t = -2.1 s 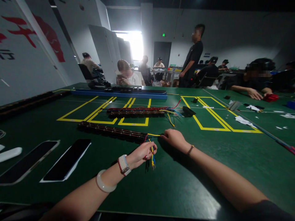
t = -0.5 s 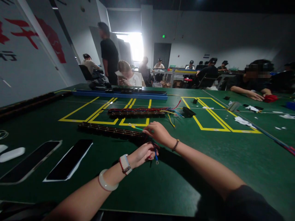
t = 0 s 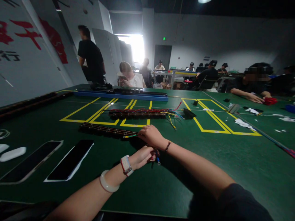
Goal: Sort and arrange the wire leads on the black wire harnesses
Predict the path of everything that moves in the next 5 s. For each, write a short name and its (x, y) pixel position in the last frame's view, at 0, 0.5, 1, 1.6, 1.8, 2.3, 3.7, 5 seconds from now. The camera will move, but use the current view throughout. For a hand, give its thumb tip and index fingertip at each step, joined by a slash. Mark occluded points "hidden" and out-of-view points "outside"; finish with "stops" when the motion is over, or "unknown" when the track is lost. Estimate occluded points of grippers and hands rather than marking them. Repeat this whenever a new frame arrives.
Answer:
left hand: (155, 152)/(158, 152) (158, 144)/(157, 149) (157, 148)/(153, 151) (156, 148)/(151, 151) (149, 137)/(146, 138) (148, 138)/(145, 142) (158, 146)/(154, 150) (156, 141)/(158, 146)
right hand: (138, 137)/(139, 136) (159, 138)/(158, 136) (161, 139)/(160, 139) (161, 140)/(160, 140) (161, 140)/(160, 140) (161, 140)/(160, 140) (160, 143)/(159, 143) (157, 148)/(154, 149)

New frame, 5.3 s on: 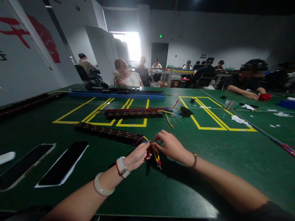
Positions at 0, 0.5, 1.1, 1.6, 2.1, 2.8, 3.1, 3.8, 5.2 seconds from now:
left hand: (153, 141)/(153, 146) (154, 142)/(154, 148) (152, 142)/(155, 145) (151, 140)/(154, 144) (152, 146)/(156, 147) (153, 149)/(154, 150) (154, 145)/(155, 149) (151, 149)/(148, 150) (151, 141)/(148, 148)
right hand: (153, 144)/(155, 143) (157, 147)/(163, 154) (161, 136)/(165, 137) (156, 149)/(151, 148) (154, 138)/(150, 137) (134, 136)/(136, 133) (151, 135)/(152, 132) (156, 137)/(157, 138) (156, 137)/(157, 139)

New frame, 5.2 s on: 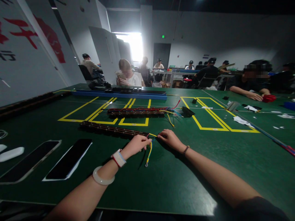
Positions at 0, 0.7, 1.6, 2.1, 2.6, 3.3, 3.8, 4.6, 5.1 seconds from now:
left hand: (153, 140)/(150, 147) (155, 145)/(152, 150) (155, 139)/(160, 141) (155, 137)/(158, 142) (154, 140)/(154, 144) (155, 141)/(154, 145) (155, 142)/(155, 146) (151, 140)/(155, 145) (153, 147)/(155, 148)
right hand: (158, 137)/(158, 138) (155, 147)/(157, 143) (150, 151)/(151, 143) (153, 145)/(150, 145) (153, 143)/(158, 145) (160, 136)/(166, 141) (160, 136)/(164, 135) (153, 139)/(151, 137) (135, 134)/(136, 134)

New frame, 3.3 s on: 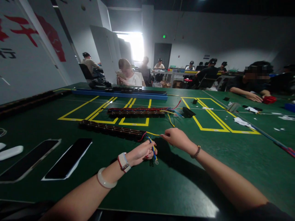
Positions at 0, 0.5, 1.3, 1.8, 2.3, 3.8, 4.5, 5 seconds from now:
left hand: (156, 142)/(155, 146) (156, 143)/(156, 146) (152, 140)/(155, 146) (154, 148)/(156, 148) (153, 149)/(155, 150) (151, 143)/(147, 144) (148, 136)/(149, 132) (155, 147)/(155, 146)
right hand: (161, 136)/(167, 141) (161, 137)/(164, 136) (154, 139)/(152, 138) (135, 134)/(136, 134) (136, 133)/(138, 132) (157, 137)/(159, 140) stops

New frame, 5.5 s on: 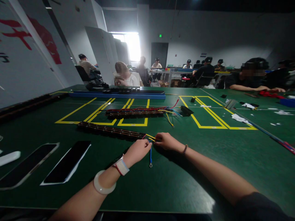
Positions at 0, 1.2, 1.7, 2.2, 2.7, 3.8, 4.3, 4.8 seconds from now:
left hand: (152, 143)/(149, 149) (154, 140)/(154, 147) (154, 142)/(155, 149) (155, 141)/(154, 148) (153, 141)/(157, 145) (152, 144)/(155, 148) stops
right hand: (155, 143)/(156, 142) (153, 151)/(151, 149) (151, 153)/(158, 155) (159, 140)/(164, 142) (159, 135)/(160, 134) (144, 133)/(142, 132) (136, 134)/(137, 131) (156, 137)/(156, 137)

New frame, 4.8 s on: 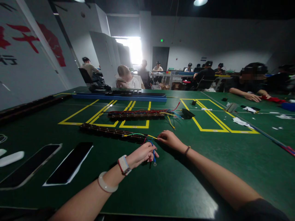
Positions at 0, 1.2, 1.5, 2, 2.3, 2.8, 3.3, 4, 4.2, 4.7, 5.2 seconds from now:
left hand: (157, 147)/(155, 149) (154, 146)/(150, 149) (146, 136)/(144, 137) (152, 145)/(157, 140) (155, 150)/(157, 149) (154, 145)/(150, 151) (157, 144)/(157, 148) (157, 143)/(156, 147) (156, 142)/(156, 147) (155, 140)/(155, 147) (153, 140)/(156, 146)
right hand: (158, 139)/(158, 139) (158, 139)/(158, 140) (158, 139)/(158, 140) (158, 139)/(158, 140) (158, 139)/(158, 140) (156, 147)/(158, 145) (156, 148)/(156, 147) (153, 157)/(152, 150) (149, 159)/(152, 153) (156, 155)/(152, 156) (156, 144)/(153, 143)

